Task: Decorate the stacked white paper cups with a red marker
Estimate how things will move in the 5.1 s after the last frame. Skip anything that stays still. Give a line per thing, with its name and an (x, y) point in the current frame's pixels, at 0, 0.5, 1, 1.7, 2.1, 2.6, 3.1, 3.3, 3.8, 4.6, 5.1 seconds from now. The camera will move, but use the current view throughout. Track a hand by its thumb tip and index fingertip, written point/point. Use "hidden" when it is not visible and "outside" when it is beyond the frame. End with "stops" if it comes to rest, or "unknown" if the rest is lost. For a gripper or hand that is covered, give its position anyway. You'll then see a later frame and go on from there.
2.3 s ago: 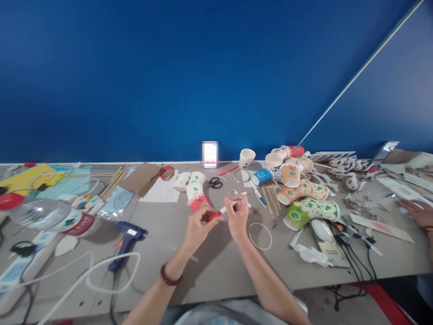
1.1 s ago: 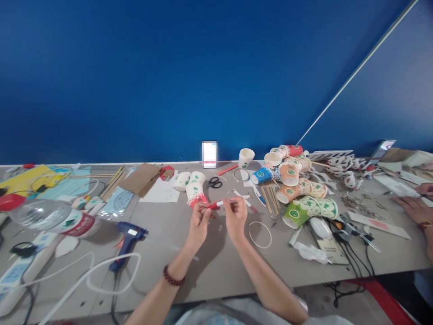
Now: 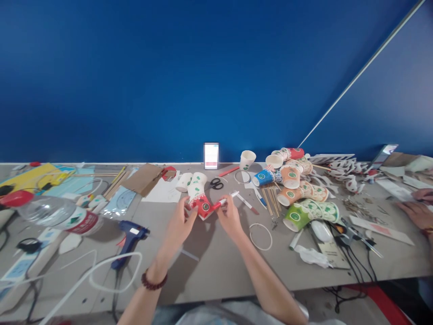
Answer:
white marker with red ends: (225, 200) (224, 201) (232, 200) (230, 203) (231, 210) stops
red marker cap: (216, 207) (215, 211) (224, 209) (251, 214) (251, 215) (250, 215) (249, 217) (250, 216) (250, 215) (252, 220) (251, 215)
stacked red and white paper cups: (199, 195) (203, 192) (208, 185) (208, 191) (211, 193) stops
left hand: (198, 209)/(193, 199) (199, 205)/(193, 197) (205, 189)/(213, 187) (201, 189)/(213, 193) (205, 190)/(214, 195) (204, 190)/(215, 195) (204, 190)/(215, 195) (204, 190)/(215, 195) (203, 191)/(214, 196) (206, 191)/(215, 196) (207, 191)/(216, 198)
right hand: (217, 207)/(219, 202) (208, 211)/(216, 204) (215, 206)/(225, 203) (225, 198)/(219, 203) (219, 202)/(224, 210) (220, 204)/(224, 215) (219, 204)/(222, 214) (219, 204)/(223, 215) (218, 205)/(223, 218) (221, 203)/(223, 214) (220, 205)/(222, 218)

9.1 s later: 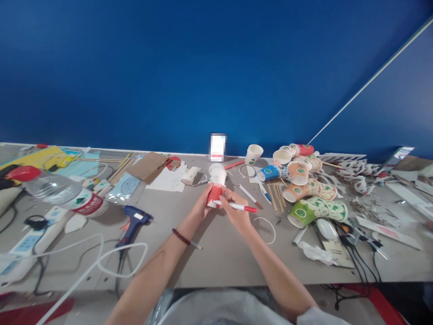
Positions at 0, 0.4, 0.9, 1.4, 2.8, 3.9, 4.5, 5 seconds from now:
white marker with red ends: (232, 205) (232, 205) (231, 205) (231, 205) (230, 208) (236, 207) (237, 209) (231, 217)
red marker cap: (250, 209) (250, 210) (249, 210) (248, 211) (246, 210) (256, 213) (257, 223) (247, 232)
right hand: (221, 197)/(223, 208) (221, 197)/(222, 207) (220, 198)/(222, 207) (220, 199)/(222, 207) (219, 200)/(223, 211) (230, 195)/(226, 205) (225, 201)/(227, 203) (220, 209)/(222, 210)

